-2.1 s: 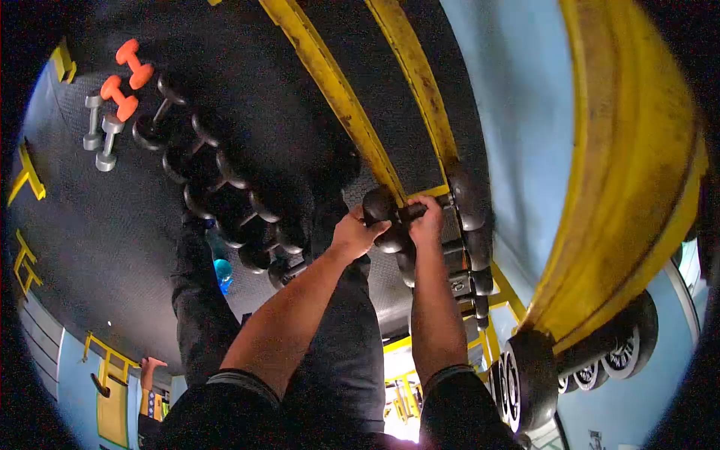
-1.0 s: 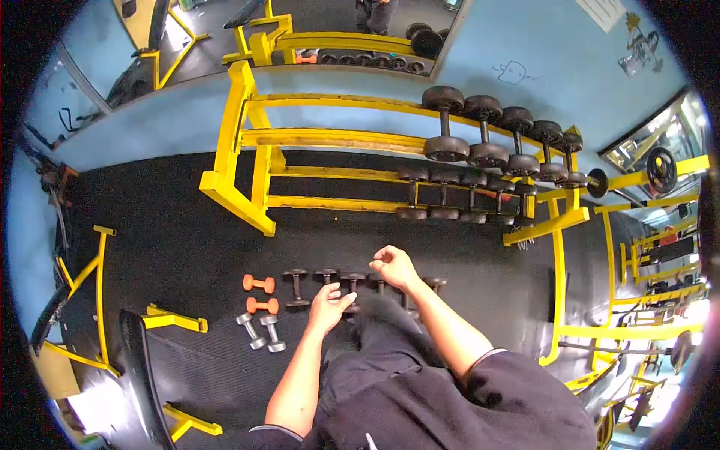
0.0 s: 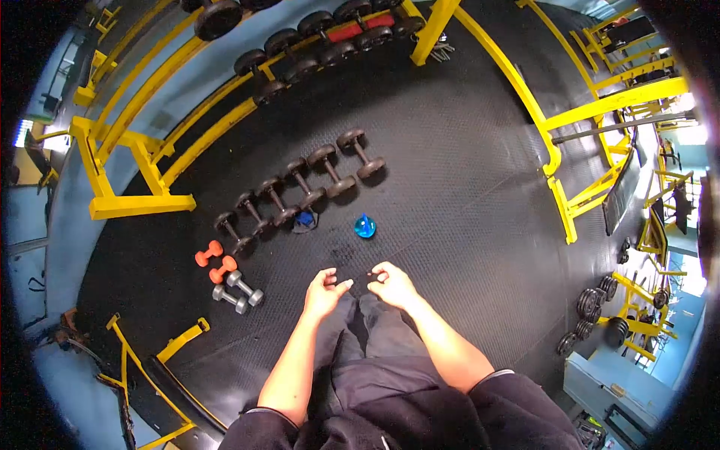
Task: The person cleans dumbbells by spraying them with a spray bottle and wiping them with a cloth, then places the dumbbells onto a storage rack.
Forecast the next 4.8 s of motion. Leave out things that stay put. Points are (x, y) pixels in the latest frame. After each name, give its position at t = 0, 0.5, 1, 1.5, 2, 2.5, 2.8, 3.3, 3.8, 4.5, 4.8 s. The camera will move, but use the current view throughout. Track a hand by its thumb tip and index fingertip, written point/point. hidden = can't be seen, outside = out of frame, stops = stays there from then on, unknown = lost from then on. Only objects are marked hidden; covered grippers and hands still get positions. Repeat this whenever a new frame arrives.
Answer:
large black dumbbell: (361, 154) (361, 154) (361, 152) (381, 163) (337, 235) (309, 266) (315, 261) stops
left hand: (350, 285)/(333, 273) (366, 231)/(350, 220) (369, 176)/(362, 161) (377, 164)/(373, 164) (329, 247)/(338, 250) (290, 260)/(301, 266) (298, 256)/(307, 262) (296, 255)/(305, 262) (302, 255)/(300, 260) (328, 260)/(308, 255) (328, 261)/(308, 255)
right hand: (370, 287)/(376, 273) (387, 211)/(392, 200) (384, 170)/(375, 154) (385, 159)/(385, 156) (344, 234)/(353, 234) (303, 248)/(311, 255) (308, 239)/(316, 246) (309, 241)/(319, 244) (309, 241)/(318, 241) (376, 238)/(385, 223) (356, 228)/(352, 215)

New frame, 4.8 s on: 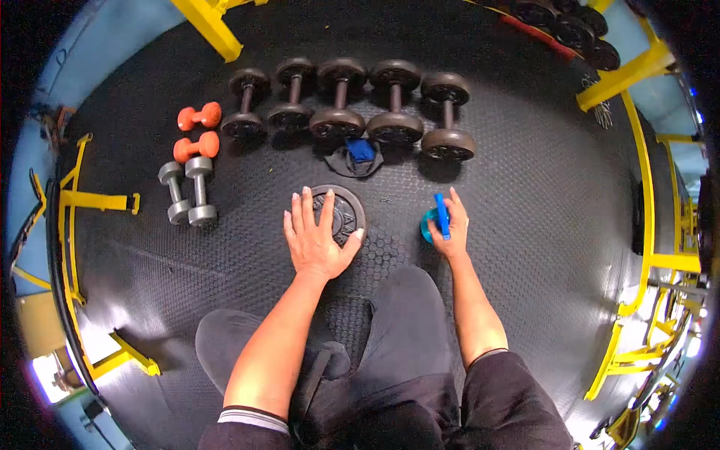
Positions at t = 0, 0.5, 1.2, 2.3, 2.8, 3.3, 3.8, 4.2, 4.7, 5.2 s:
large black dumbbell: (335, 217) (337, 219) (338, 216) (345, 221) (326, 208) (331, 208) (317, 214) (340, 214) (323, 216) (327, 225)
gray and blue cloth: (356, 157) (356, 157) (356, 157) (355, 164) (337, 213) (318, 196) (335, 228) (313, 228) (350, 231) (337, 197)
blue spray bottle: (435, 223) (394, 289) (418, 257) (429, 239) stops
left hand: (355, 234)/(328, 192) (325, 219)/(309, 189) (349, 222)/(323, 188) (358, 232)/(320, 186) (306, 219)/(317, 208) (327, 225)/(316, 219) (294, 209)/(314, 216) (297, 203)/(287, 216) (300, 211)/(301, 216) (179, 163)/(223, 160)
right hand: (430, 221)/(446, 193) (385, 292)/(366, 257) (410, 259)/(403, 226) (371, 173)/(379, 161) (330, 276)/(327, 264) (347, 265)/(344, 255) (329, 287)/(322, 254) (316, 298)/(301, 282) (362, 228)/(371, 217) (302, 194)/(319, 179)

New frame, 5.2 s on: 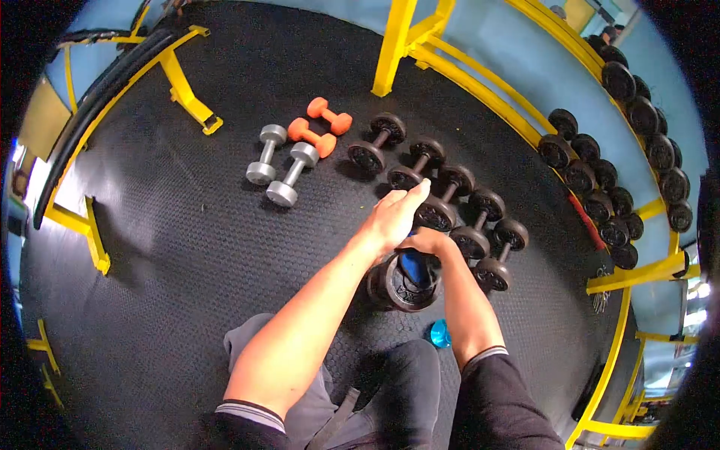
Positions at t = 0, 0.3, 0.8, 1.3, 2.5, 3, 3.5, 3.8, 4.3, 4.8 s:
large black dumbbell: (403, 283) (403, 283) (403, 283) (407, 286) (398, 297) (388, 295) (393, 297) stops
gray and blue cloth: (415, 265) (382, 259) (422, 315) (383, 328) (380, 304) (367, 328) (380, 291) (371, 293) (409, 305) (389, 316)
left hand: (431, 183)/(411, 193) (418, 173)/(402, 184) (433, 224)/(400, 212) (407, 282)/(406, 254) (385, 285)/(370, 251) (370, 276)/(368, 255) (377, 286)/(376, 265) (376, 287)/(376, 267) (384, 295)/(381, 273) (387, 294)/(386, 271)
right hand: (398, 247)/(408, 243) (362, 289)/(363, 276) (419, 320)/(430, 299) (403, 321)/(395, 306) (385, 296)/(376, 294) (372, 303)/(359, 303) (380, 290)/(384, 290) (372, 290)/(366, 303) (410, 302)/(411, 293) (401, 324)/(397, 312)

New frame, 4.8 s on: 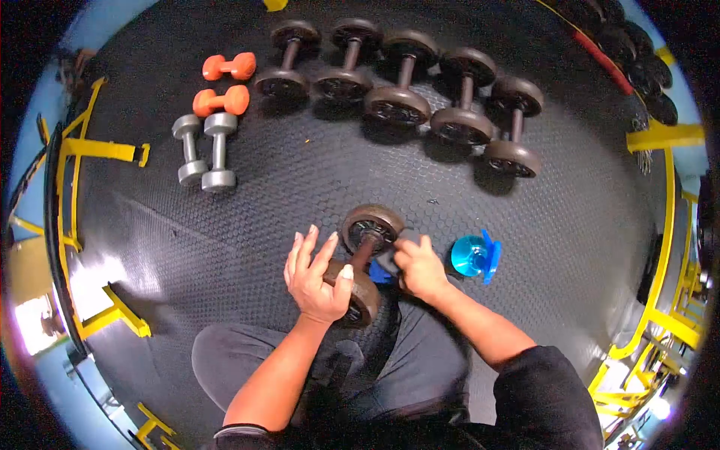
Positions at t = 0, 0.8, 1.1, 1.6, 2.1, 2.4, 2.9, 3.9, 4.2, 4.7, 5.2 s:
large black dumbbell: (361, 260) (363, 257) (355, 266) (357, 263) (357, 260) (358, 261) (350, 274) (366, 281) (364, 289) (358, 286) (358, 286)
gray and blue cloth: (384, 268) (397, 266) (356, 204) (356, 207) (367, 205) (389, 271) (358, 269) (447, 294) (388, 291) (408, 280) (379, 261)
left hand: (345, 269)/(333, 238) (348, 260)/(338, 242) (347, 277)/(336, 259) (356, 268)/(342, 253) (346, 271)/(337, 259) (337, 267)/(329, 258) (330, 297)/(322, 288) (346, 250)/(349, 246) (355, 264)/(320, 238) (286, 300)/(250, 244) (236, 271)/(207, 221)
right hand: (402, 274)/(393, 259) (356, 283)/(354, 274) (375, 220)/(366, 201) (365, 235)/(363, 230) (379, 206)/(385, 207) (396, 259)/(378, 260) (363, 250)/(355, 251) (456, 286)/(449, 279) (390, 310)/(403, 287) (406, 268)/(401, 267) (323, 310)/(331, 291)

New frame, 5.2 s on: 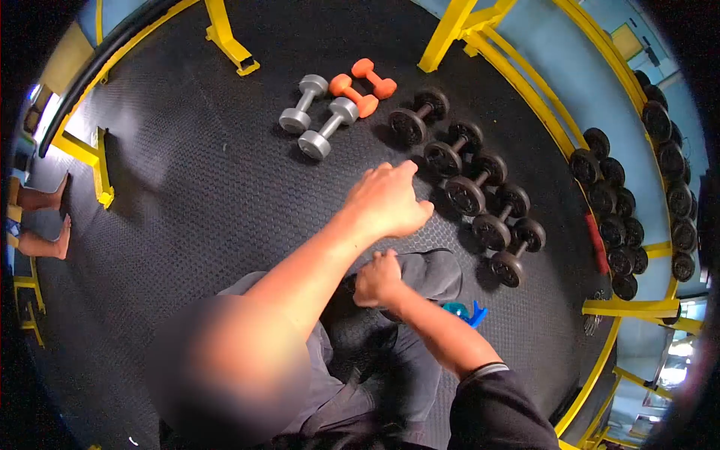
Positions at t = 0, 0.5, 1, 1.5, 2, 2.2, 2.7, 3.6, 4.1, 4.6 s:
large black dumbbell: (388, 290) (388, 290) (388, 290) (388, 290) (388, 290) (388, 290) (388, 290) (402, 282) (400, 287) (436, 433)
gray and blue cloth: (428, 274) (391, 304) (383, 298) (422, 268) (407, 281) (435, 268) (463, 291) (450, 278) stops
left hand: (425, 208)/(406, 168) (428, 229)/(413, 185) (435, 235)/(420, 186) (442, 237)/(429, 190) (443, 237)/(430, 191) unknown
right hand: (362, 289)/(370, 281) (403, 307)/(417, 281) (402, 324)/(403, 302) (403, 289)/(407, 280) (406, 326)/(406, 314) (433, 302)/(438, 294) (488, 301)/(497, 297) (432, 270)/(431, 280) (438, 280)/(417, 293) (457, 426)/(416, 421)

